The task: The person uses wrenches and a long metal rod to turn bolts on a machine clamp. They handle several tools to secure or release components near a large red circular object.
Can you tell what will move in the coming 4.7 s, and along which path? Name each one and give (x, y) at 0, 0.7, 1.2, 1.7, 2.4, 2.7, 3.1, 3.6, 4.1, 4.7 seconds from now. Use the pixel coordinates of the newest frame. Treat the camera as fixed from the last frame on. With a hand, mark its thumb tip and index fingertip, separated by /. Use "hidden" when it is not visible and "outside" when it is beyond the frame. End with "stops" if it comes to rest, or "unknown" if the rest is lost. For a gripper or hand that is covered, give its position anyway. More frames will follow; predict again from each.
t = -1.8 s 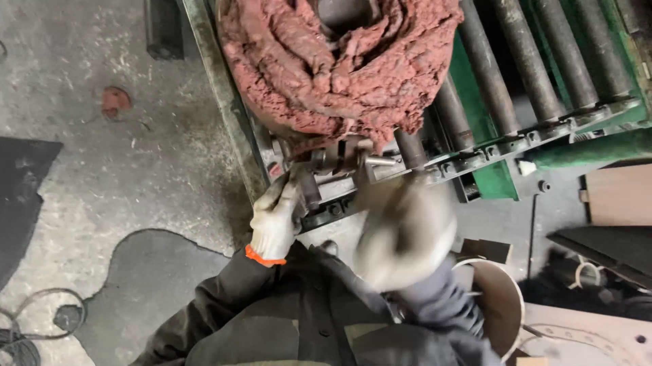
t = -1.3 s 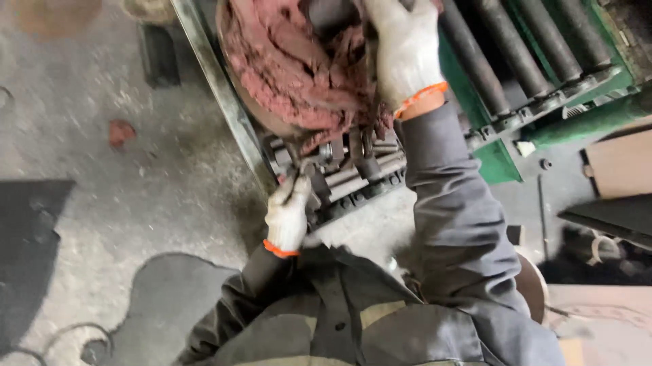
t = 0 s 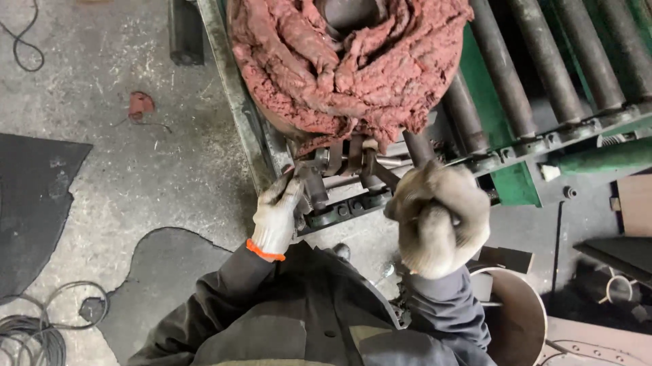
long offset ring wrench: (288, 185) (273, 173) (273, 169) (290, 208) (289, 205) (280, 224) (276, 221) (278, 232) (287, 194) (243, 214)
combination wrench with open jaw: (395, 185) (377, 67) (457, 169) (485, 200) (392, 206) (366, 217) (341, 205) (326, 208) (384, 131) (395, 257)
left hand: (297, 180)/(296, 167) (284, 172)/(284, 166) (286, 166)/(284, 159) (303, 188)/(298, 182) (305, 209)/(287, 182) (299, 247)/(280, 214) (292, 259)/(273, 218) (281, 255)/(263, 228) (293, 215)/(276, 186) (264, 214)/(264, 204)
right hand: (439, 216)/(437, 176) outside/(392, 4) (552, 110)/(541, 77) (523, 237)/(524, 199) (443, 243)/(439, 198) (423, 261)/(410, 218) (387, 259)/(382, 222) (370, 240)/(363, 206) (444, 57)/(429, 44) (454, 219)/(437, 201)

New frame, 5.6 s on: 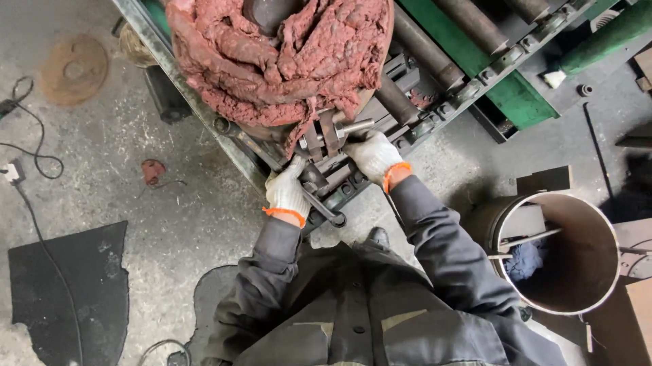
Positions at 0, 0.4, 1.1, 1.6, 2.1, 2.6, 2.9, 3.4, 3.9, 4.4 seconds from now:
long offset ring wrench: (285, 175) (286, 171) (283, 180) (288, 187) (291, 179) (292, 187) (296, 193) (292, 185) stops
combination wrench with open jaw: (382, 183) (382, 180) (373, 199) (378, 202) (370, 196) (374, 203) (370, 209) (377, 203) (377, 206) (377, 200)
left hand: (296, 157)/(293, 151) (301, 155)/(296, 151) (299, 164)/(294, 162) (303, 168)/(301, 169) (303, 162)/(297, 164) (305, 169)/(306, 175) (312, 178)/(318, 182) (304, 167)/(308, 166) (313, 163)/(312, 162) (310, 165)/(311, 167)
right hand: (342, 146)/(345, 144) (351, 150)/(356, 146) (345, 151)/(352, 152) (348, 154)/(352, 152) (349, 149)/(350, 138) (348, 153)/(357, 148) (354, 158)/(355, 160) (350, 151)/(352, 149) (356, 150)/(355, 152) (349, 157)/(349, 154)

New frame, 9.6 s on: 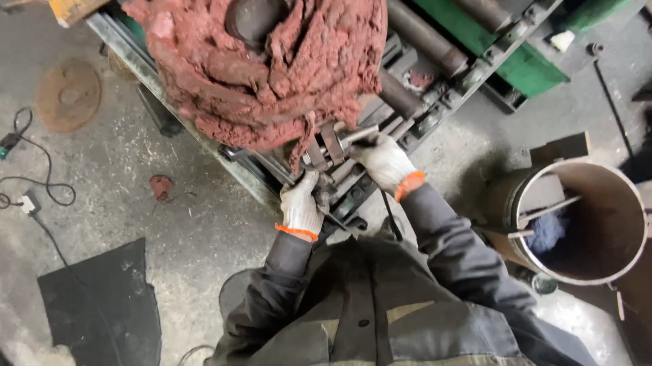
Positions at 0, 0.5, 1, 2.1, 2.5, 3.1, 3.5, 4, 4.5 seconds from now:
long offset ring wrench: (296, 190) (294, 185) (290, 192) (284, 268) (294, 240) (286, 231) (259, 228) (235, 216) (212, 205)
combination wrench with open jaw: (384, 196) (386, 196) (377, 197) (494, 290) (493, 267) (445, 229) (409, 201) (345, 177) (335, 179)
left hand: (312, 169)/(308, 168) (309, 167)/(305, 162) (304, 172)/(302, 168) (288, 276)/(291, 258) (303, 244)/(300, 234) (294, 217)/(286, 221) (272, 202)/(276, 202) (255, 201)/(258, 201) (236, 200)/(246, 196)
right hand: (351, 150)/(352, 144) (353, 154)/(354, 154) (346, 149)/(346, 147) (534, 294)/(515, 275) (539, 279)/(520, 238) (493, 285)/(479, 252) (414, 225)/(411, 197) (349, 201)/(348, 170) (341, 202)/(337, 171)

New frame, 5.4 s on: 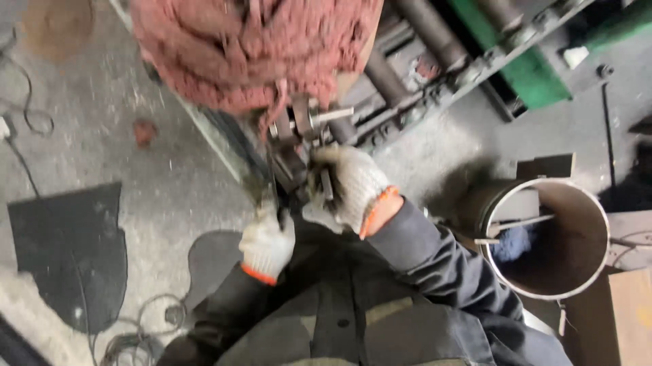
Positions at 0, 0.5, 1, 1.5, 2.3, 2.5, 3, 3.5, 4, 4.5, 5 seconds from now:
long offset ring wrench: (275, 198) (271, 200) (267, 202) (262, 206) (262, 207) (266, 208) (273, 201) (269, 206) (257, 210) (259, 219) (270, 210)
combination wrench with open jaw: (326, 178) (407, 165) (339, 164) (339, 171) (336, 168) (333, 160) (334, 173) (389, 184) (327, 184) (327, 188) (328, 178)
left hand: (286, 214)/(266, 206) (290, 213)/(269, 197) (287, 224)/(269, 208) (282, 227)/(264, 210) (282, 229)/(265, 220) (288, 226)/(274, 215) (289, 216)/(264, 209) (286, 224)/(264, 221) (276, 225)/(259, 216) (279, 235)/(266, 229) (288, 225)/(275, 220)
right hand: (315, 155)/(316, 170) (394, 166)/(392, 152) (340, 185)/(342, 158) (343, 186)/(342, 161) (338, 184)/(336, 160) (335, 180)/(335, 157) (341, 192)/(337, 193) (382, 202)/(372, 192) (334, 219)/(332, 189) (335, 215)/(333, 188) (329, 197)/(329, 178)

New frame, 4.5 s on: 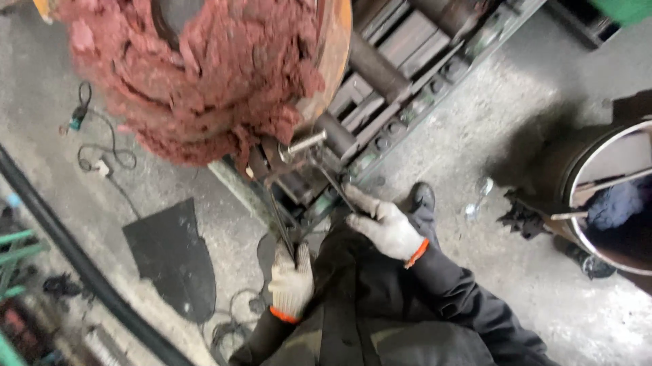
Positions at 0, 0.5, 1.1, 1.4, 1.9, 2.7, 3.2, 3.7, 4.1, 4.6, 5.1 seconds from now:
long offset ring wrench: (284, 232) (292, 222) (294, 222) (285, 226) (282, 228) (300, 227) (312, 223) (313, 198) (263, 233) (273, 225) (257, 218)
combination wrench with open jaw: (340, 193) (341, 182) (351, 207) (348, 190) (341, 189) (347, 185) (342, 192) (344, 182) (396, 171) (391, 165) (380, 153)
left hand: (305, 245)/(293, 239) (311, 235)/(300, 230) (310, 232)/(296, 231) (303, 236)/(293, 231) (302, 241)/(294, 234) (316, 235)/(309, 234) (326, 239)/(308, 234) (331, 224)/(317, 222) (284, 247)/(279, 236) (288, 243)/(284, 228) (269, 243)/(257, 235)
right hand: (352, 222)/(348, 191) (342, 204)/(344, 179) (349, 212)/(346, 200) (356, 217)/(355, 190) (350, 210)/(347, 185) (347, 199)/(349, 178) (347, 200)/(345, 207) (343, 193)/(346, 209) (391, 188)/(391, 178) (393, 188)/(395, 163) (380, 178)/(381, 153)

